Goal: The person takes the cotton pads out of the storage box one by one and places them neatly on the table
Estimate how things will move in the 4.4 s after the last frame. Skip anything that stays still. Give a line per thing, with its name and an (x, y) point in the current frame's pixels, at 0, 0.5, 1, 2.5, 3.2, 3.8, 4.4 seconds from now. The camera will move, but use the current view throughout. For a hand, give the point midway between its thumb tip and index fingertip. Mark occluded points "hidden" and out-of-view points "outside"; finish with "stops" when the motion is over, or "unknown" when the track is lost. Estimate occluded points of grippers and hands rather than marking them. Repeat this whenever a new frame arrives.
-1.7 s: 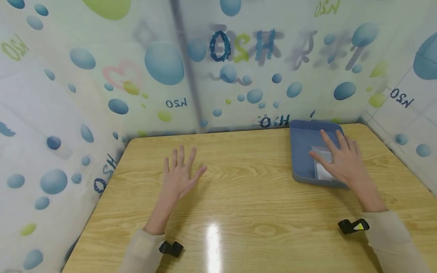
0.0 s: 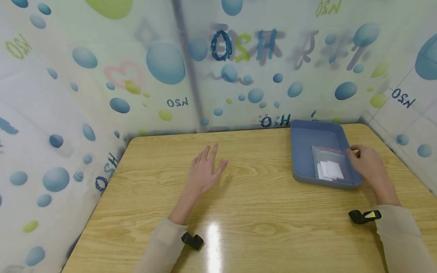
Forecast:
blue plastic storage tray: (324, 153) (324, 153) (318, 153) (300, 153) stops
right hand: (346, 150) (347, 151) (342, 151) (324, 153) (321, 152) stops

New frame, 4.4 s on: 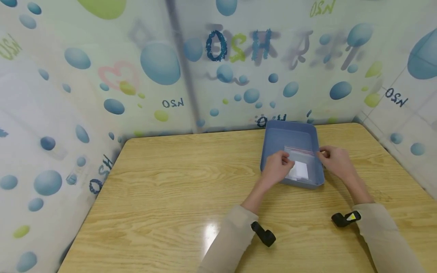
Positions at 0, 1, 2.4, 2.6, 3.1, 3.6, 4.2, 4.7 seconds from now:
blue plastic storage tray: (292, 153) (292, 153) (295, 153) (296, 153) (298, 154) (300, 154) (303, 154) (305, 153)
cotton pad in small clear bag: (300, 165) (302, 164) (298, 157) (296, 155) (287, 151) (280, 148) (271, 143) (262, 141)
left hand: (288, 159) (296, 161) (288, 155) (285, 153) (276, 148) (268, 145) (259, 143) (250, 141)
right hand: (315, 152) (315, 152) (318, 151) (318, 151) (320, 151) (323, 151) (325, 151) (327, 151)

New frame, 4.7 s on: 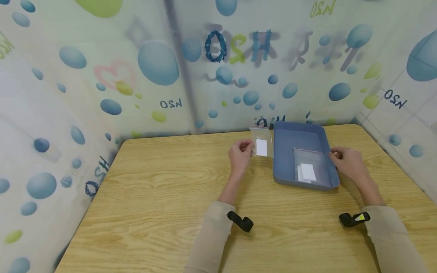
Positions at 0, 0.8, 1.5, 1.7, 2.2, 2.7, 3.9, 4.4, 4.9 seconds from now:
left hand: (250, 143) (246, 147) (245, 149) (245, 149) (244, 148) (245, 144) (265, 141) (273, 143) (283, 148)

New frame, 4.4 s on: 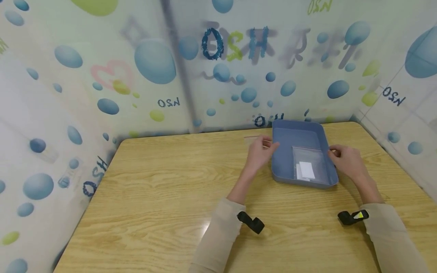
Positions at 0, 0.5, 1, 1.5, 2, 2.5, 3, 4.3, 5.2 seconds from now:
cotton pad in large clear bag: (309, 165) (309, 165) (309, 165) (309, 165) (309, 165) (311, 164) (313, 163) (298, 152) (276, 148)
left hand: (272, 141) (282, 146) (289, 153) (292, 156) (296, 157) (299, 157) (300, 155) (282, 143) (259, 140)

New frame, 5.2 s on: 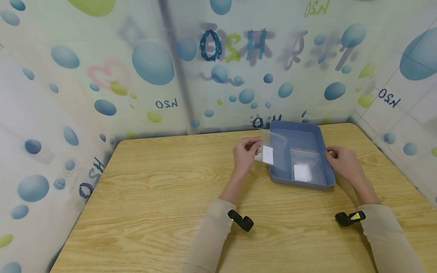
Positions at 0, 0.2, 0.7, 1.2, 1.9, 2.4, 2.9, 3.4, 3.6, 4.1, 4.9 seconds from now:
cotton pad in large clear bag: (274, 149) (269, 148) (257, 148) (246, 148) (234, 150) stops
left hand: (257, 141) (253, 141) (242, 140) (231, 140) (221, 142) (217, 145) (216, 147) (216, 148) (215, 147) (214, 145) (227, 141)

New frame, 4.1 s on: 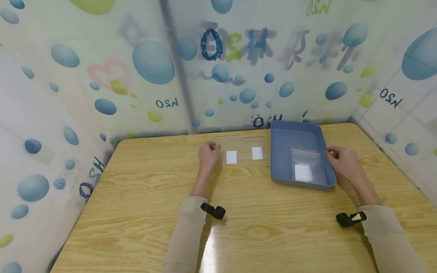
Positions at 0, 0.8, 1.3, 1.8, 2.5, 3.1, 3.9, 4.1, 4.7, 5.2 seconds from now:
left hand: (214, 144) (227, 140) (241, 140) (247, 140) (262, 140) (275, 143) (286, 151) (288, 153) (292, 160) (294, 162)

